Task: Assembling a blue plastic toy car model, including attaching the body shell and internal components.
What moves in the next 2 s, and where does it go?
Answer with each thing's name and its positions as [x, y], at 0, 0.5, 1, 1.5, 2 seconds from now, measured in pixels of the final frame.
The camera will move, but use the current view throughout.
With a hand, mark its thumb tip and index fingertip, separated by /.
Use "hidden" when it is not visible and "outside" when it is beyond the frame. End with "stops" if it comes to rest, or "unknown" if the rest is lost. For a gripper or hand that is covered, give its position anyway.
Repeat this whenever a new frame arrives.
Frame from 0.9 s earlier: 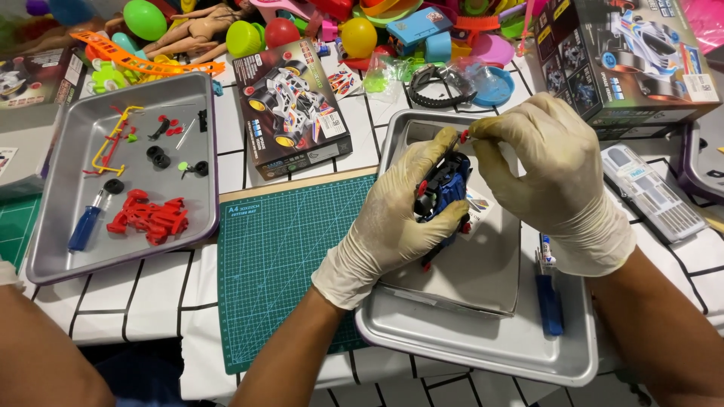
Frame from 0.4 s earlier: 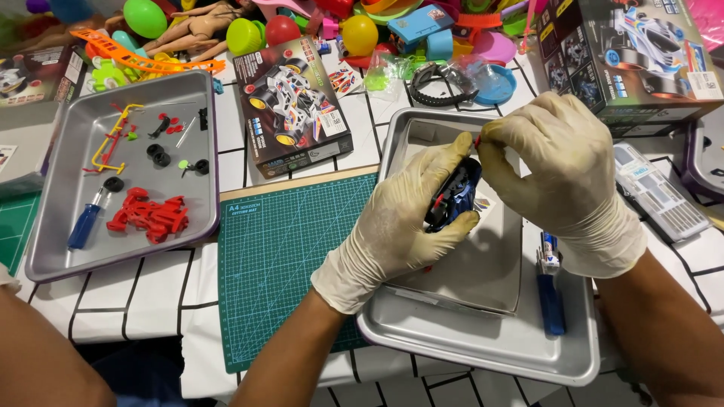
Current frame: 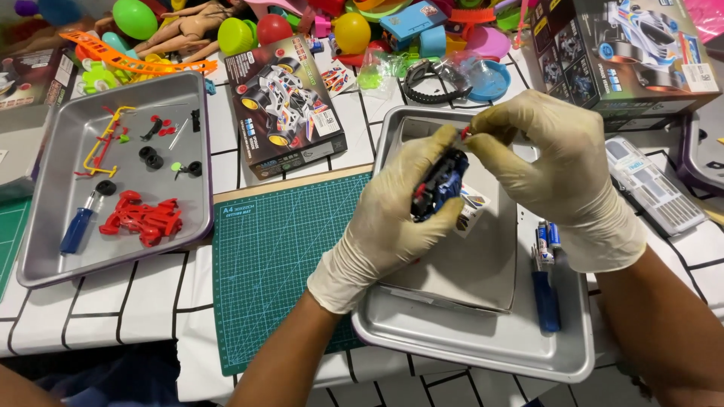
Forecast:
blue and black toy car: [440, 187] [396, 171] [402, 169] stops
left hand: [456, 197]/[451, 127] [407, 158]/[381, 126] [415, 165]/[396, 134] [420, 166]/[404, 132] [422, 162]/[398, 111]
right hand: [469, 131]/[480, 128] [448, 165]/[440, 158] [442, 170]/[434, 159] [443, 162]/[438, 147] [448, 144]/[444, 134]

